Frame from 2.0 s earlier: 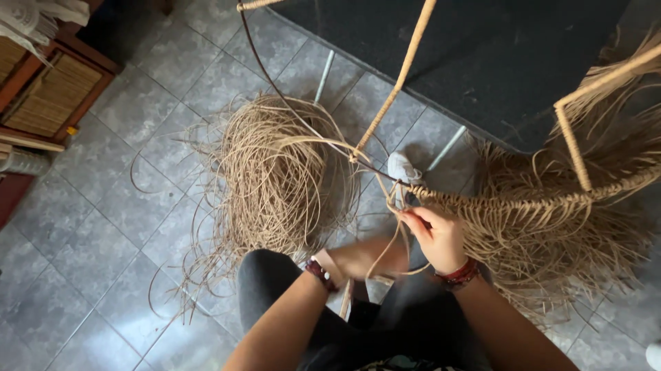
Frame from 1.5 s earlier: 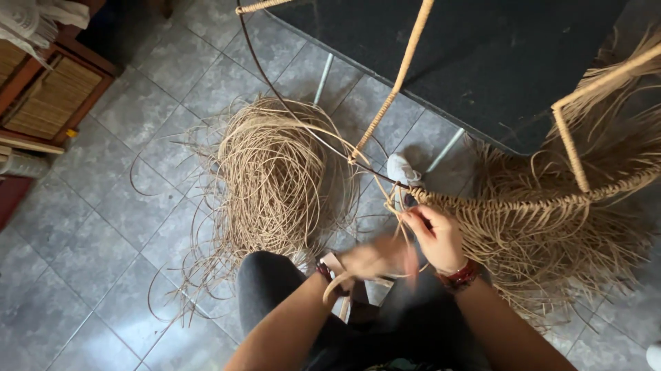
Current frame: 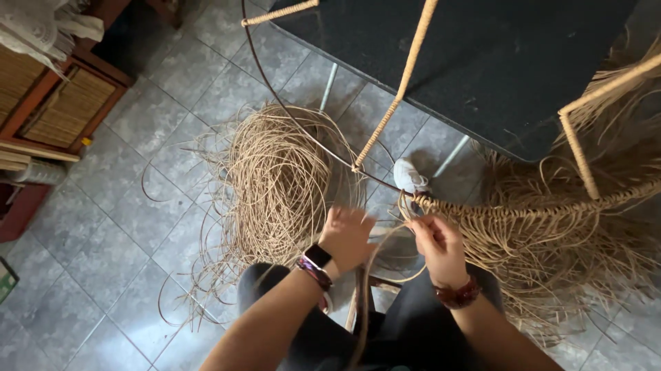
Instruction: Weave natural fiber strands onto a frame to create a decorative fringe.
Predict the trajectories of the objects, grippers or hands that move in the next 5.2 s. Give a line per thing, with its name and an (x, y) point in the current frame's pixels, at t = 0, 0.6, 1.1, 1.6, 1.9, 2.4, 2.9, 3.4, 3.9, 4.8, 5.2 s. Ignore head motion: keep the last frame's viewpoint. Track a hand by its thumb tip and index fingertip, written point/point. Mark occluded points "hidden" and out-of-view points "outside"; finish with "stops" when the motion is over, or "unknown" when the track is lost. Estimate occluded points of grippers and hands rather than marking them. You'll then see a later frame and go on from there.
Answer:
tan fiber strands: (393, 229) (379, 223) (388, 210) (395, 211) (392, 229) (410, 236) (435, 229) (416, 218) hidden hidden hidden
tan fiber strands: hidden hidden hidden hidden hidden hidden hidden hidden hidden (267, 201) (235, 216)
left hand: (378, 248)/(361, 232) (390, 159)/(387, 165) (386, 139)/(396, 162) (380, 173)/(388, 197) (405, 222)/(412, 241) (385, 252)/(406, 243) (459, 251)/(464, 257) (411, 250)/(403, 227) (295, 224)/(302, 217) (249, 199)/(276, 187) (231, 206)/(250, 213)
right hand: (414, 223)/(409, 228) (407, 228)/(398, 233) (401, 234)/(395, 246) (400, 235)/(399, 253) (384, 271)/(394, 266) (400, 197)/(403, 190) (418, 200)/(418, 193) (417, 270)/(412, 268) (319, 215)/(317, 211) (288, 200)/(293, 210) (311, 228)/(305, 222)

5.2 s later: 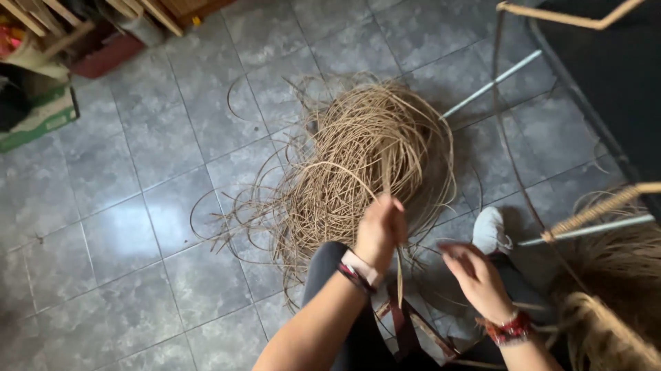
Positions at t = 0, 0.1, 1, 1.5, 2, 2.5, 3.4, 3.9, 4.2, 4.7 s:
tan fiber strands: (384, 206) (415, 235) (537, 344) (566, 352) (584, 370) outside outside (578, 366) outside outside
left hand: (387, 194)/(402, 211) (433, 262)/(434, 277) (523, 355)/(536, 332) outside/(571, 349) (536, 370)/(573, 356) outside outside outside outside outside
right hand: (447, 258)/(439, 246) (447, 248)/(435, 230) (550, 358)/(516, 360) outside outside outside outside outside outside outside

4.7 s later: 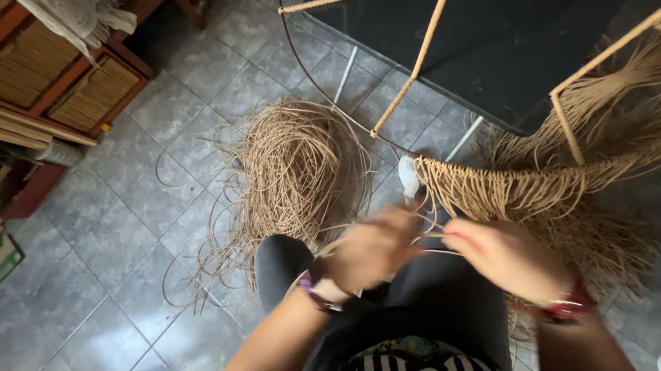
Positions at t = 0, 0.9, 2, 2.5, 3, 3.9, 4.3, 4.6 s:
tan fiber strands: (426, 237) (395, 216) (394, 203) (373, 142) (368, 142) (390, 159) (401, 163) (403, 174)
left hand: (415, 244)/(407, 221) (354, 223)/(358, 216) (378, 205)/(372, 209) (391, 174)/(394, 168) (394, 170)/(396, 156) (404, 177)/(408, 177) (414, 155)/(410, 143) (408, 185)/(405, 182)
right hand: (456, 244)/(456, 243) (455, 226)/(451, 225) (428, 212)/(417, 207) (422, 148)/(417, 140) (404, 154)/(407, 151) (410, 192)/(405, 186) (414, 171)/(416, 165) (412, 180)/(408, 181)

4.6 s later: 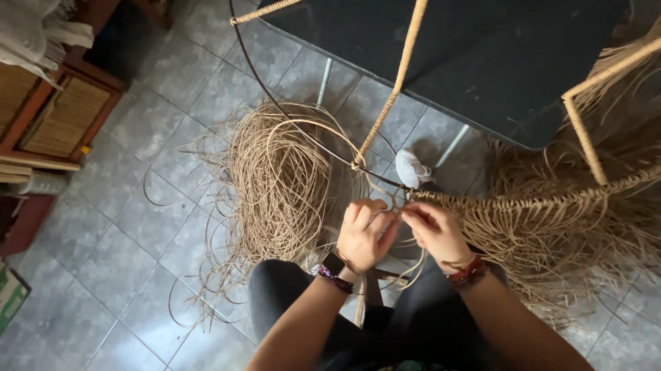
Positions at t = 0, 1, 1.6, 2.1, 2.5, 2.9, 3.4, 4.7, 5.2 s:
tan fiber strands: (393, 209) (390, 209) (395, 215) (394, 211) (395, 212) (394, 214) (400, 215) (391, 202) (383, 223)
left hand: (399, 226)/(395, 221) (404, 240)/(409, 249) (435, 252)/(439, 258) (411, 284)/(412, 303) (408, 277)/(401, 289) (405, 254)/(404, 258) (370, 257)/(362, 248) (395, 142)/(393, 148) (381, 208)/(384, 208)
right hand: (404, 213)/(400, 213) (400, 210)/(396, 212) (405, 220)/(400, 211) (403, 215)/(399, 208) (403, 214)/(397, 208) (403, 214)/(397, 208) (404, 215)/(400, 207) (399, 232)/(398, 233) (395, 240)/(393, 231)

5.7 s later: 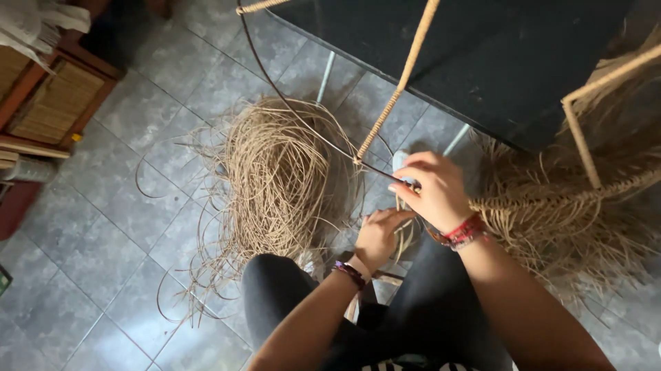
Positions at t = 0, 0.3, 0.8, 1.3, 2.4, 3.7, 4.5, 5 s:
tan fiber strands: (404, 222) (422, 219) hidden hidden hidden hidden hidden hidden
tan fiber strands: hidden hidden hidden (270, 202) (267, 228) (323, 236) (377, 259) (358, 239)
left hand: (394, 221)/(413, 216) (439, 237)/(441, 224) (302, 223)/(308, 219) (242, 219)/(248, 217) (232, 204)/(237, 204) (310, 227)/(327, 230) (378, 296)/(382, 302) (353, 258)/(364, 274)
right hand: (398, 185)/(403, 174) (410, 184)/(415, 179) (318, 228)/(310, 223) (271, 199)/(270, 194) (287, 234)/(286, 234) (365, 273)/(362, 283) (378, 239)/(347, 240) (382, 250)/(360, 246)

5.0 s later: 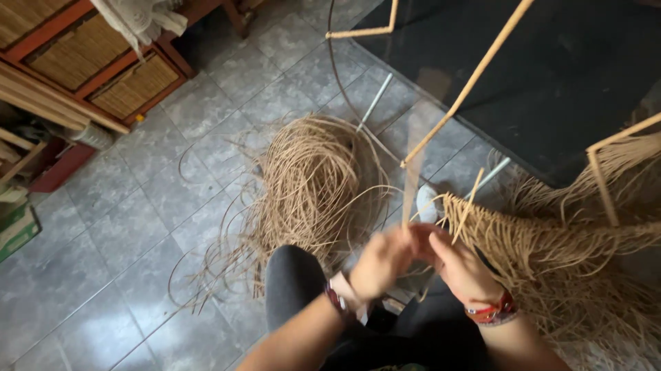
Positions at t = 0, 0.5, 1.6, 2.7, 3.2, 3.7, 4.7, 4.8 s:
tan fiber strands: (411, 222) (422, 233) (437, 283) (407, 275) (416, 274) (415, 247) (395, 161) (397, 162)
left hand: (408, 233)/(415, 251) (421, 227)/(439, 224) (456, 298)/(460, 266) (418, 273)/(414, 276) (438, 284)/(437, 259) (364, 238)/(360, 238) (409, 195)/(425, 178) (416, 195)/(425, 178)
right hand: (430, 238)/(408, 233) (417, 264)/(412, 275) (472, 294)/(477, 303) (469, 283)/(474, 288) (455, 283)/(445, 275) (488, 275)/(483, 277) (437, 179)/(439, 178) (436, 181)/(437, 180)

